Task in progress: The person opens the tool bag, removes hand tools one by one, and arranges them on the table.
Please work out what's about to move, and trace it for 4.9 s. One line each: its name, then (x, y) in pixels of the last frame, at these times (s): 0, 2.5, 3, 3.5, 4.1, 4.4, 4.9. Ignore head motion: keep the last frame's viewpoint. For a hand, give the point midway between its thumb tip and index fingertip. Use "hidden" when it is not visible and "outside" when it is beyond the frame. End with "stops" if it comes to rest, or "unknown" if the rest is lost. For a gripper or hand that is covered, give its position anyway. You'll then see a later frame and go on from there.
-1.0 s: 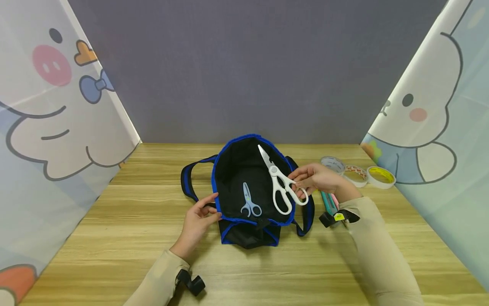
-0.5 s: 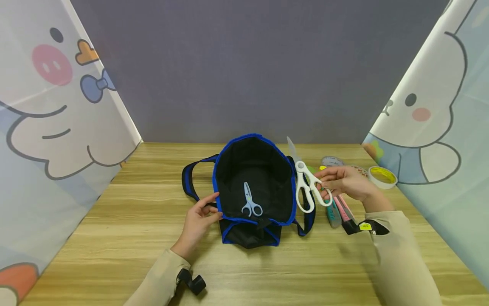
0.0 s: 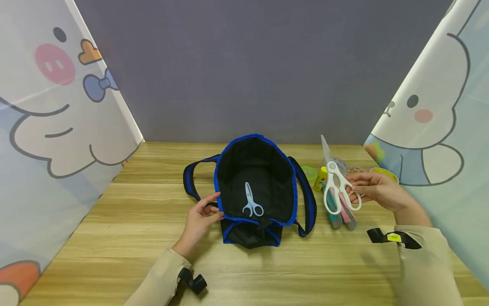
large white-handled scissors: (333, 171) hidden (361, 210) stops

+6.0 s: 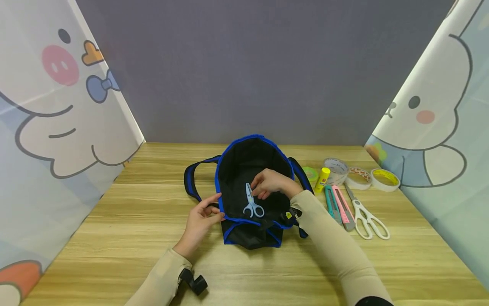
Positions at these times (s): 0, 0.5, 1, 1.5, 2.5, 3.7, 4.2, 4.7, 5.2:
small light blue scissors: (251, 201) (251, 201) (251, 201) (251, 200) (251, 193) (274, 188) (297, 187) (322, 190) (350, 193)
right hand: (251, 195) (253, 206) (251, 210) (254, 209) (257, 198) (281, 193) (307, 193) (333, 199) (360, 202)

